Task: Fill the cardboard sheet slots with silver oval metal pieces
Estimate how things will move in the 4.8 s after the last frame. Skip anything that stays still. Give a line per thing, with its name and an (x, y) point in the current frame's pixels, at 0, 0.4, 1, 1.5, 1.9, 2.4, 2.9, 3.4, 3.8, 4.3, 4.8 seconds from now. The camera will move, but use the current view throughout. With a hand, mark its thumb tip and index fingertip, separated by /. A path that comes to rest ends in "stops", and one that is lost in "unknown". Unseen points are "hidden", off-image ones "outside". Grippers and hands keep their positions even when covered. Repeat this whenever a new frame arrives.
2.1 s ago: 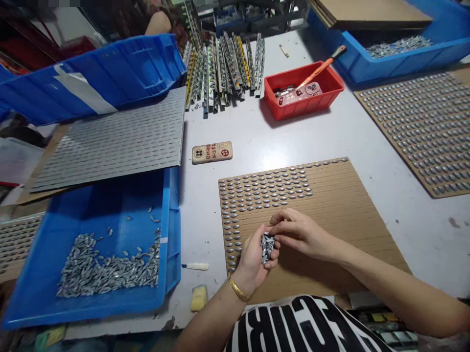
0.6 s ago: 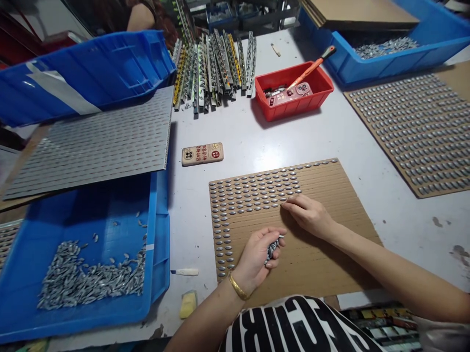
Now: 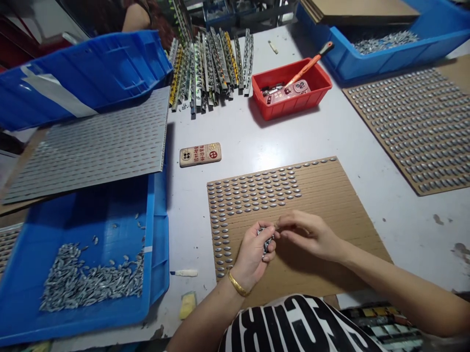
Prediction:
handful of silver oval metal pieces: (266, 242) (269, 238) (275, 240) (273, 241) (273, 240) (270, 242) (254, 247) (217, 261) (218, 265) (221, 263) (226, 263)
silver oval metal piece: (276, 229) (291, 206) (290, 201) (290, 202) (290, 202) (290, 202) (290, 202) (290, 202) hidden hidden hidden
silver oval metal piece: hidden hidden hidden (281, 227) (291, 215) (297, 199) stops
silver oval metal piece: hidden hidden hidden hidden hidden hidden (269, 238) (245, 229) (230, 223) stops
left hand: (274, 227)/(271, 229) (271, 222)/(277, 222) (280, 223)/(283, 224) (279, 222)/(277, 230) (276, 222)/(276, 227) (278, 227)/(275, 227) (267, 239)/(263, 238) (216, 243)/(221, 237) (217, 245)/(225, 245) (220, 249)/(223, 241) (227, 245)/(228, 246)
right hand: (286, 233)/(278, 229) (297, 214)/(290, 211) (297, 204)/(290, 206) (289, 230)/(281, 227) (299, 219)/(294, 218) (306, 203)/(297, 203) (273, 240)/(271, 242) (253, 232)/(245, 232) (241, 226)/(231, 224) (236, 230)/(228, 228) (232, 250)/(229, 248)

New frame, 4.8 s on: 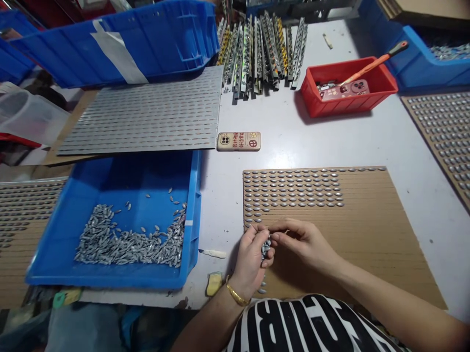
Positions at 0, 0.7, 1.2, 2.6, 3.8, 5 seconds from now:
handful of silver oval metal pieces: (265, 247) (270, 246) (269, 246) (275, 245) (270, 244) (279, 246)
silver oval metal piece: (270, 233) (276, 225) (273, 211) stops
left hand: (269, 230)/(265, 232) (271, 230)/(276, 231) (273, 230)/(273, 232) (281, 230)/(284, 231) (281, 230)/(279, 230) (287, 232)/(286, 238)
right hand: (276, 236)/(269, 234) (281, 226)/(275, 225) (282, 215)/(273, 213) (288, 211)/(285, 211) (287, 211)/(284, 213) (295, 238)/(287, 236)

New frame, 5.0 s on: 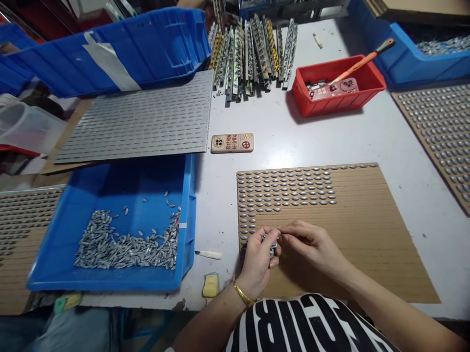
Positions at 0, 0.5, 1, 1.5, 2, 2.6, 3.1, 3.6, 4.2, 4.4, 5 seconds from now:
handful of silver oval metal pieces: (271, 246) (267, 245) (271, 243) (273, 242) (280, 240) (271, 243) stops
silver oval metal piece: (281, 234) (285, 209) (285, 209) hidden hidden hidden hidden hidden hidden hidden hidden
silver oval metal piece: hidden hidden hidden (288, 232) (295, 231) (283, 211) (283, 221) (284, 219) (287, 221) (295, 208) (294, 208)
left hand: (278, 232)/(279, 238) (269, 228)/(274, 229) (279, 228)/(276, 231) (285, 228)/(279, 232) (286, 224)/(286, 231) (278, 224)/(279, 229) (281, 232)/(280, 227) stops
right hand: (287, 238)/(279, 236) (291, 214)/(286, 213) (291, 216)/(284, 212) (290, 235)/(286, 234) (297, 236)/(289, 232) (295, 220)/(285, 215) (290, 227)/(283, 225) (292, 225)/(286, 223) (294, 224)/(288, 224) (305, 214)/(296, 212) (303, 214)/(293, 211)

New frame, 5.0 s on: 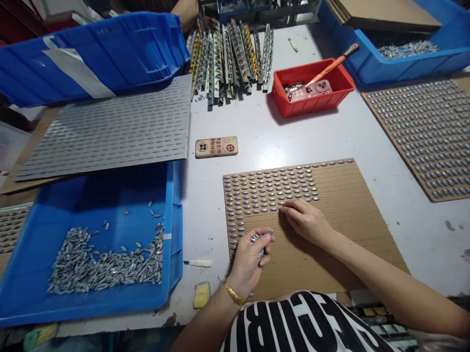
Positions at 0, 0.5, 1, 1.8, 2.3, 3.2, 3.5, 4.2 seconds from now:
handful of silver oval metal pieces: (259, 248) (267, 248) (275, 247) (282, 246) (289, 244) (291, 240) (294, 237) (301, 242)
silver oval metal piece: hidden (279, 232) (289, 207) (294, 205) (294, 205) hidden hidden hidden
silver oval metal piece: hidden hidden hidden (291, 231) (298, 225) (302, 205) stops
left hand: (272, 236)/(269, 232) (272, 230)/(275, 233) (278, 230)/(278, 234) (288, 228)/(284, 232) (299, 225)/(299, 230) (293, 218)/(292, 222) (295, 217)/(296, 221) (308, 220)/(305, 229)
right hand: (290, 214)/(280, 212) (288, 237)/(283, 235) (298, 212)/(288, 211) (296, 233)/(290, 231) (306, 234)/(296, 228) (308, 215)/(299, 211) (301, 230)/(294, 228) (315, 228)/(306, 226)

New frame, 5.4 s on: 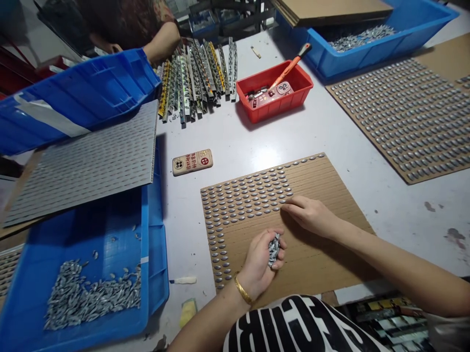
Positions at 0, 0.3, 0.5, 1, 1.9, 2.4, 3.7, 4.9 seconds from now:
handful of silver oval metal pieces: (273, 250) (272, 249) (269, 249) (274, 244) (272, 252) (270, 254) (254, 260) (202, 277)
silver oval metal piece: hidden hidden hidden (283, 230) (293, 202) (292, 202) (290, 201) hidden
left hand: (277, 233)/(280, 232) (279, 230)/(279, 229) (276, 228)/(278, 230) (277, 226)/(282, 230) (279, 234)/(276, 234) (276, 235)/(275, 235) (262, 243)/(261, 242) (203, 261)/(209, 256)
right hand: (291, 211)/(282, 211) (293, 211)/(284, 212) (289, 221)/(280, 216) (290, 233)/(283, 230) (298, 206)/(293, 205) (297, 205)/(294, 206) (298, 205)/(297, 209) (236, 238)/(230, 239)

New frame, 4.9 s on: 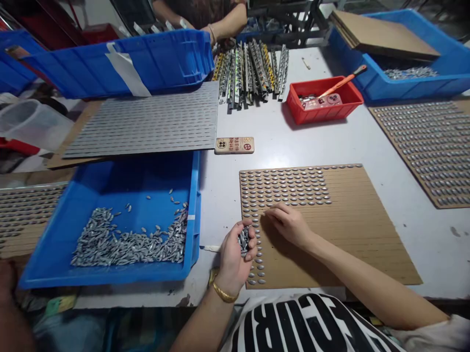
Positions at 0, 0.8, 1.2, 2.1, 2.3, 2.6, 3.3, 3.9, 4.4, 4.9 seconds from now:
handful of silver oval metal pieces: (244, 241) (255, 241) (263, 238) (257, 239) (259, 241) (260, 243) (275, 243) (272, 243) (275, 244) (279, 240)
silver oval metal piece: hidden (258, 232) (273, 225) (268, 209) (270, 210) (268, 209) hidden hidden hidden hidden
silver oval metal piece: hidden hidden hidden hidden hidden hidden (275, 225) (278, 211) (278, 209) (281, 205)
left hand: (247, 226)/(251, 225) (255, 220)/(258, 227) (260, 218)/(262, 225) (258, 222)/(262, 218) (263, 223)/(266, 222) (265, 227)/(266, 222) (276, 228)/(277, 226) (270, 224)/(277, 224) (279, 223)/(281, 224) (282, 219)/(284, 225)
right hand: (273, 217)/(265, 217) (264, 234)/(260, 231) (280, 224)/(278, 227) (275, 212)/(270, 214) (276, 212)/(271, 214) (276, 214)/(270, 212) (287, 230)/(273, 224) (287, 214)/(279, 214) (286, 214)/(278, 212) (294, 227)/(291, 231)

